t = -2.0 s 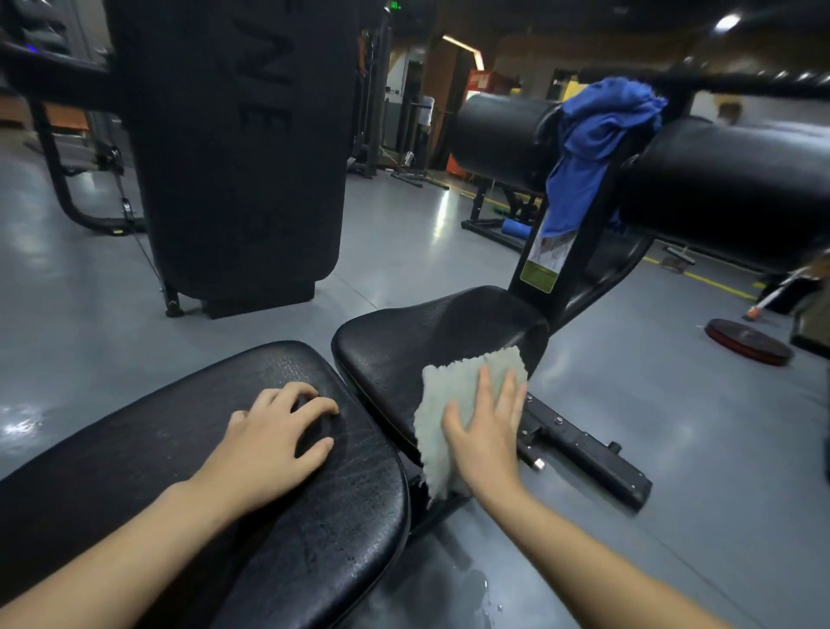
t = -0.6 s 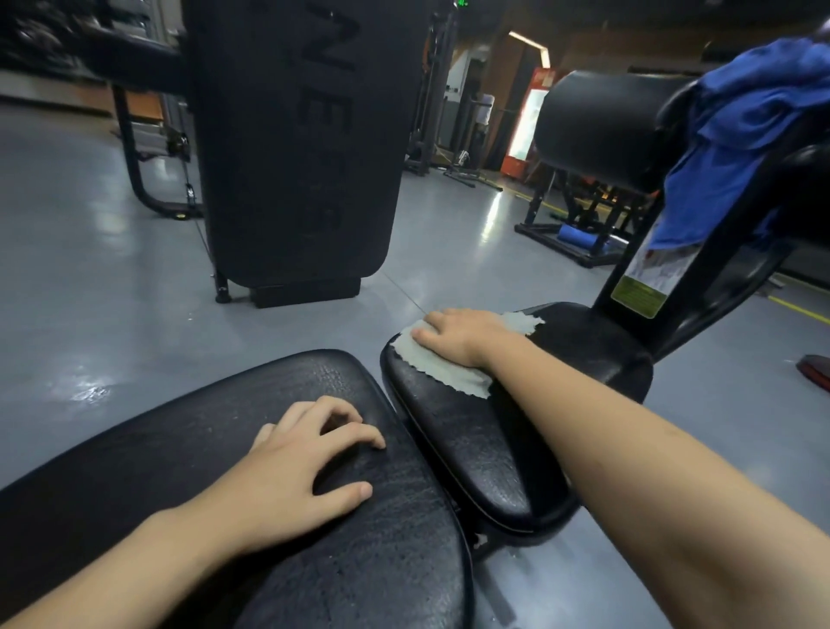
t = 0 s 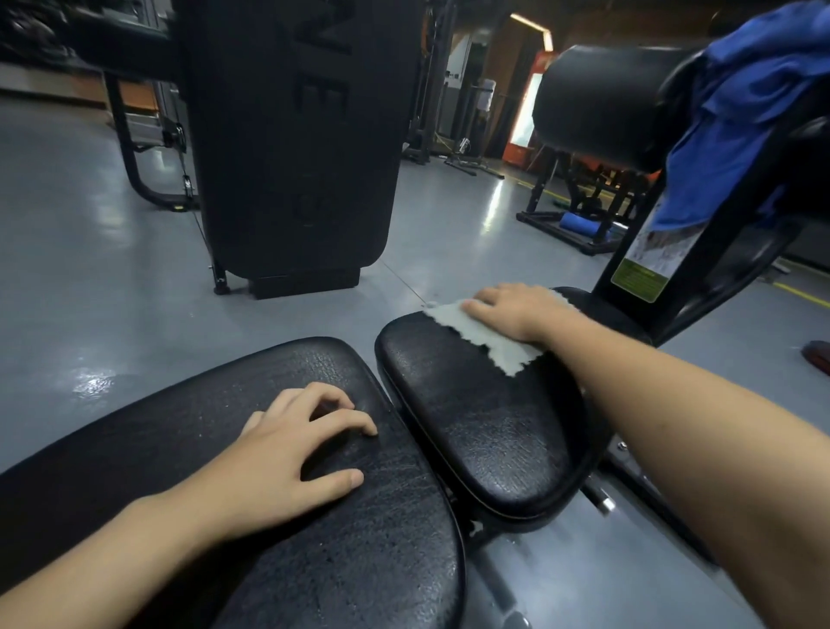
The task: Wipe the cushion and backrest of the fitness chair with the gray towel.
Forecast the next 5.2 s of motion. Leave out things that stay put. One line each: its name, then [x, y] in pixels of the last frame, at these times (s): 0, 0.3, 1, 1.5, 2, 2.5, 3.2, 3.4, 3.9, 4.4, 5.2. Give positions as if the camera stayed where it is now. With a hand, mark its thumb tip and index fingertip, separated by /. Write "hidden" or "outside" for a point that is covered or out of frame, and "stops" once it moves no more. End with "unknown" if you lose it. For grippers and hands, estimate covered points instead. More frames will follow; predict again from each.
gray towel with zigzag edges: [499, 335] [542, 328] [490, 405] [478, 351] [504, 456] [510, 485] [537, 488] [553, 518] outside [368, 622] [325, 513]
left hand: [361, 482]/[378, 436] [362, 479]/[378, 434] [359, 480]/[377, 431] [360, 478]/[375, 430] [355, 479]/[374, 433] [405, 466]/[419, 438] [556, 411]/[544, 412] [555, 430]/[544, 434] [428, 594]/[389, 614] [304, 505]/[298, 494] [169, 512]/[171, 500]
right hand: [464, 301]/[475, 296] [512, 292]/[519, 291] [450, 395]/[436, 344] [431, 328]/[443, 301] [461, 485]/[443, 416] [530, 481]/[511, 418] [593, 486]/[602, 462] [623, 495]/[622, 490] [612, 601]/[617, 620] [440, 488]/[439, 474] [285, 516]/[292, 428]

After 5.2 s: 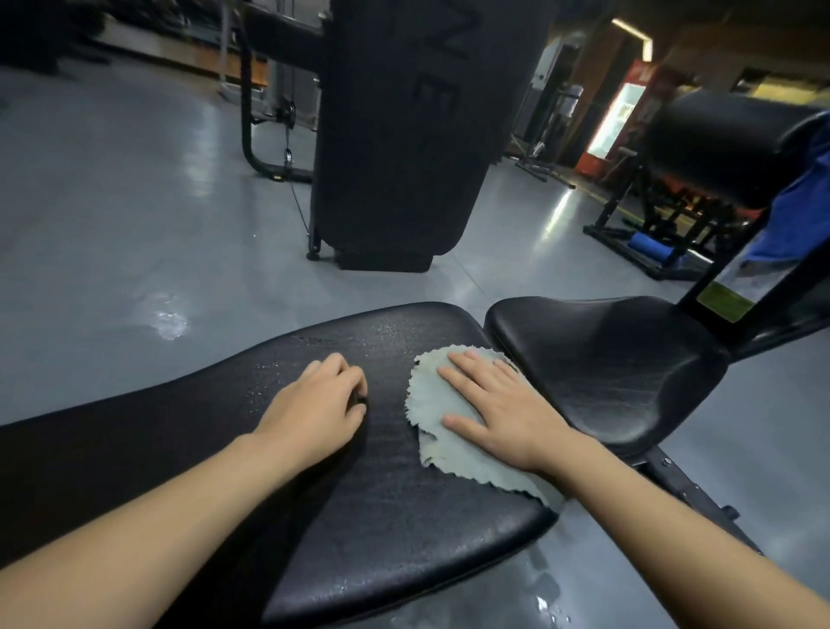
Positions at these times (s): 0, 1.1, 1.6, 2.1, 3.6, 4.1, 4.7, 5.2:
gray towel with zigzag edges: [467, 421] [494, 456] [472, 502] [378, 524] [336, 352] [337, 359] [424, 346] [256, 384]
left hand: [367, 396]/[367, 389] [368, 422]/[369, 401] [362, 440]/[371, 404] [353, 418]/[364, 406] [262, 423]/[255, 391] [271, 415]/[258, 394] [236, 447]/[239, 406] [213, 460]/[211, 416]
right hand: [445, 415]/[441, 361] [498, 464]/[488, 406] [453, 596]/[435, 483] [372, 589]/[346, 487] [291, 347]/[310, 322] [301, 350]/[305, 323] [390, 331]/[402, 301] [197, 384]/[220, 360]

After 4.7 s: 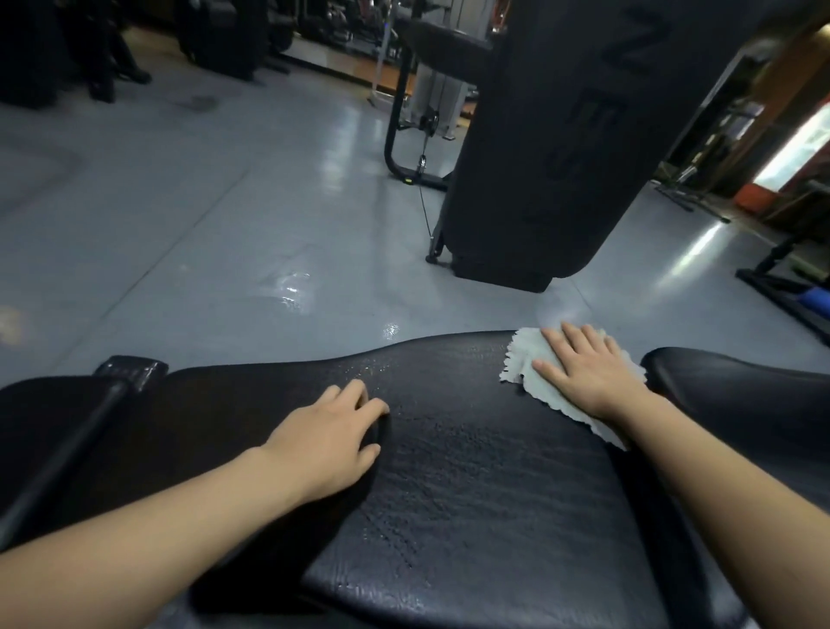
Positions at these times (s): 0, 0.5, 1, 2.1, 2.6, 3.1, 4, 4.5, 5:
gray towel with zigzag edges: [568, 380] [397, 379] [529, 409] [329, 516] [433, 551] [482, 549] [366, 384] [359, 407] [347, 514]
left hand: [387, 439]/[391, 399] [362, 444]/[363, 401] [357, 449]/[343, 419] [273, 474]/[282, 418] [272, 482]/[286, 423] [254, 495]/[280, 427] [240, 488]/[251, 426] [239, 486]/[245, 430] [240, 491]/[253, 422]
right hand: [538, 357]/[547, 327] [353, 368]/[367, 349] [508, 407]/[499, 358] [285, 606]/[285, 499] outside/[413, 525] outside/[444, 525] [325, 378]/[334, 349] [314, 410]/[329, 362] [311, 552]/[296, 473]

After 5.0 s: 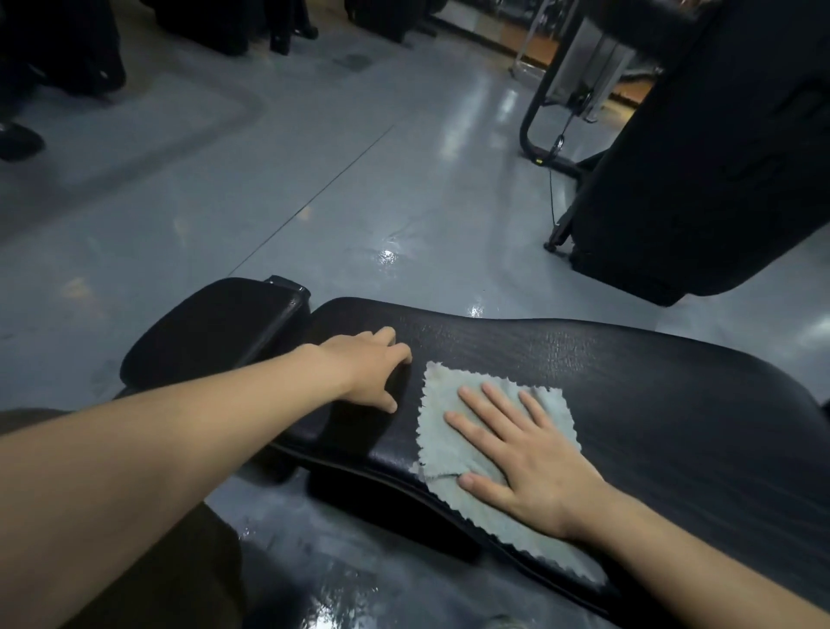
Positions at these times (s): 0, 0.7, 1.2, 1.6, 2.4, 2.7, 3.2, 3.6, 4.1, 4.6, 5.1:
gray towel with zigzag edges: [495, 454] [413, 340] [407, 333] [521, 351] [354, 331] [414, 337] [427, 342] [332, 336] [354, 410] [311, 394] [316, 354]
left hand: [397, 407]/[410, 355] [321, 398]/[343, 339] [316, 402]/[334, 343] [316, 402]/[333, 343] [314, 400]/[332, 344] [316, 401]/[335, 342] [300, 403]/[330, 350] [270, 392]/[264, 345] [237, 410]/[258, 347] [209, 407]/[242, 340] [216, 405]/[237, 331]
right hand: [462, 474]/[451, 407] [378, 324]/[400, 302] [379, 318]/[395, 299] [488, 332]/[494, 315] [324, 311]/[343, 294] [390, 322]/[407, 303] [392, 322]/[414, 304] [290, 332]/[307, 310] [327, 463]/[328, 391] [272, 445]/[275, 376] [269, 340]/[286, 331]

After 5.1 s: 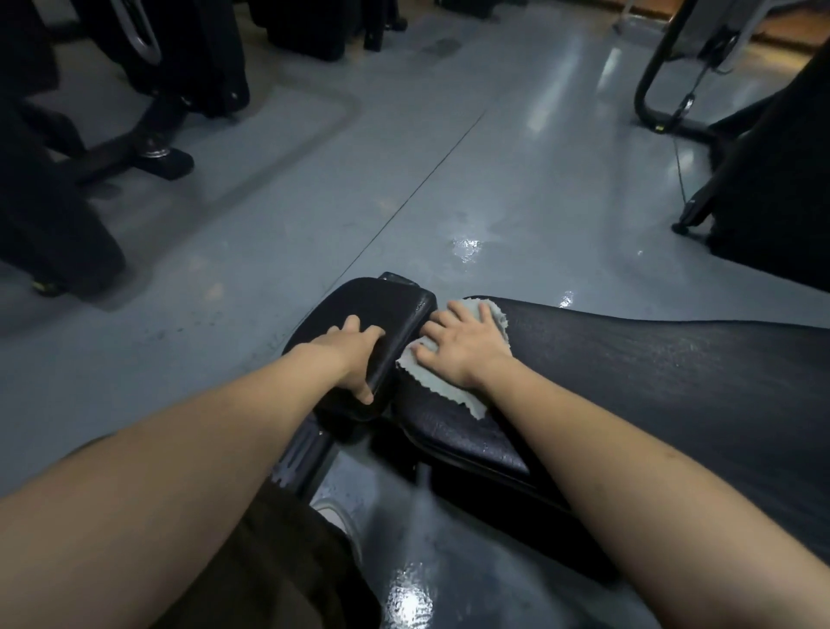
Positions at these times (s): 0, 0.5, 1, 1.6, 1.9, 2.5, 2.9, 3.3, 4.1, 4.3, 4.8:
gray towel with zigzag edges: [454, 357] [452, 410] [458, 364] [507, 420] [510, 427] [495, 421] [356, 358] [376, 360] [396, 316] [411, 309] [374, 352]
left hand: [367, 404]/[377, 331] [371, 407]/[379, 333] [371, 405]/[379, 331] [435, 353]/[428, 332] [459, 365]/[454, 340] [418, 358]/[409, 348] [302, 316]/[294, 308] [378, 340]/[374, 311] [424, 335]/[429, 291] [438, 314]/[439, 298] [397, 377]/[409, 330]
right hand: [412, 342]/[422, 332] [424, 457]/[412, 393] [412, 361]/[415, 338] [476, 439]/[461, 381] [534, 371]/[540, 337] [506, 362]/[508, 358] [402, 311]/[407, 307] [432, 318]/[436, 303] [466, 361]/[469, 329] stops

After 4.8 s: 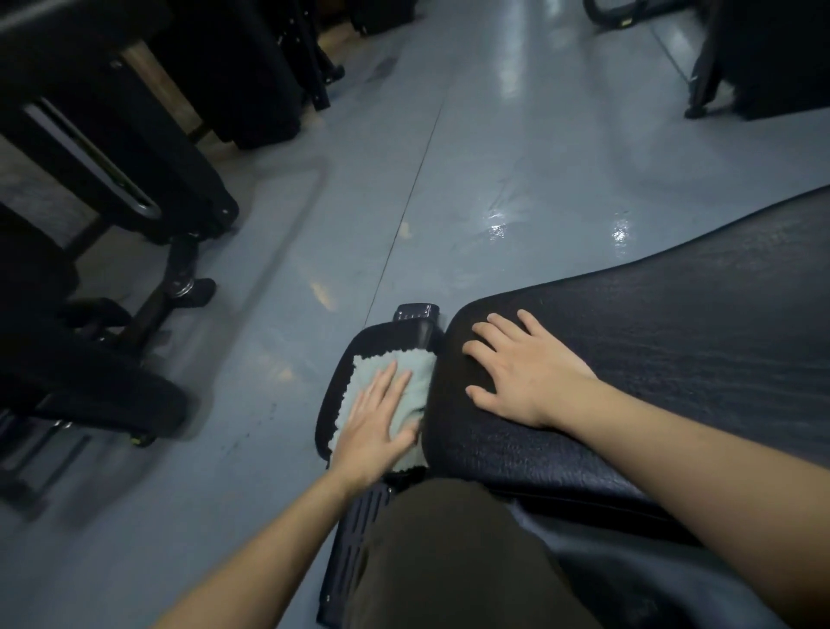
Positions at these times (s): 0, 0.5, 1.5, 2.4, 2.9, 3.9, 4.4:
gray towel with zigzag edges: [385, 406] [389, 386] [355, 380] [393, 383] [406, 347] [400, 350] [381, 407]
left hand: [418, 422]/[411, 369] [422, 391]/[413, 346] [364, 375]/[344, 369] [429, 393]/[414, 345] [444, 344]/[433, 314] [434, 342]/[413, 312] [401, 418]/[385, 382]

